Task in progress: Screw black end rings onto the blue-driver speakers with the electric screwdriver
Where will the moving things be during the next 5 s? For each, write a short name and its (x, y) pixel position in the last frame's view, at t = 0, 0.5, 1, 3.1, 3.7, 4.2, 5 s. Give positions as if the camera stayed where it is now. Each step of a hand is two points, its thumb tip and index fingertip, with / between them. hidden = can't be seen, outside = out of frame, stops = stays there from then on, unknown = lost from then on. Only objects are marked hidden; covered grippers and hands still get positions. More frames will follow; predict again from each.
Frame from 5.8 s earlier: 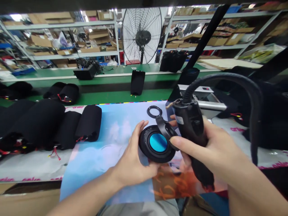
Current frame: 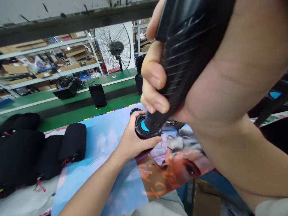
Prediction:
black electric screwdriver: (184, 57) (199, 58) (209, 58) (246, 125) (228, 130) (173, 126) (139, 124)
black speaker with blue driver: (146, 128) (148, 134) (152, 127) (131, 126) (104, 104) (97, 105) (97, 105)
black speaker with blue driver: (98, 95) (98, 95) (98, 95) (98, 95) (98, 95) (98, 95) (77, 99)
black end ring: (146, 125) (147, 134) (148, 127) (129, 110) (108, 94) hidden hidden
left hand: (162, 137)/(146, 114) (163, 138)/(148, 136) (162, 140)/(145, 115) (139, 126)/(126, 112) (113, 101)/(103, 98) (116, 95)/(113, 91) (86, 95)/(77, 92)

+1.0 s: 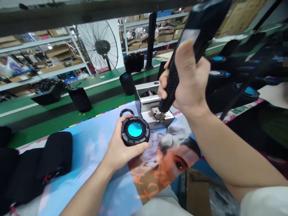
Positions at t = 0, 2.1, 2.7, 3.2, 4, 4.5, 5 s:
black electric screwdriver: (184, 57) (222, 124) (208, 126) (160, 126) (129, 125) (130, 119) (132, 124)
black speaker with blue driver: (135, 133) (114, 134) (90, 108) (81, 110) stops
black speaker with blue driver: (81, 100) (81, 100) (81, 100) (81, 100) (55, 105) outside (72, 150)
black end ring: (135, 130) (116, 113) (95, 97) hidden hidden hidden hidden
left hand: (150, 142)/(132, 118) (127, 130)/(113, 115) (101, 104)/(90, 101) (104, 97)/(100, 93) (70, 99)/(58, 97) (63, 106)/(41, 92) (110, 150)/(85, 124)
right hand: (172, 37)/(171, 66) (234, 81)/(170, 90) (223, 129)/(194, 119) unknown

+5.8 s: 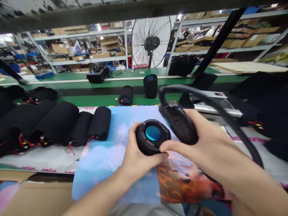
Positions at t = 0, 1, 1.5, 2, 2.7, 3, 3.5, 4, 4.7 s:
black electric screwdriver: hidden (173, 133) (177, 135) outside outside outside outside outside outside
black speaker with blue driver: (152, 138) (150, 139) (152, 139) (170, 137) (207, 141) stops
black end ring: (153, 133) (152, 137) (152, 138) (163, 137) (195, 141) stops
left hand: (166, 154)/(141, 124) (171, 168)/(143, 115) (172, 172)/(151, 122) (176, 148)/(164, 122) (214, 156)/(196, 123) (216, 159)/(197, 125) (217, 162)/(197, 126) (218, 162)/(197, 126) (220, 162)/(195, 125)

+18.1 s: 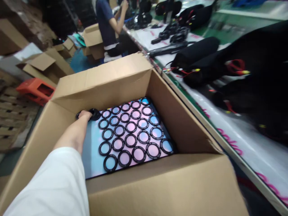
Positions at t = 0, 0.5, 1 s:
bunch of black end rings: (90, 114) (167, 161) hidden

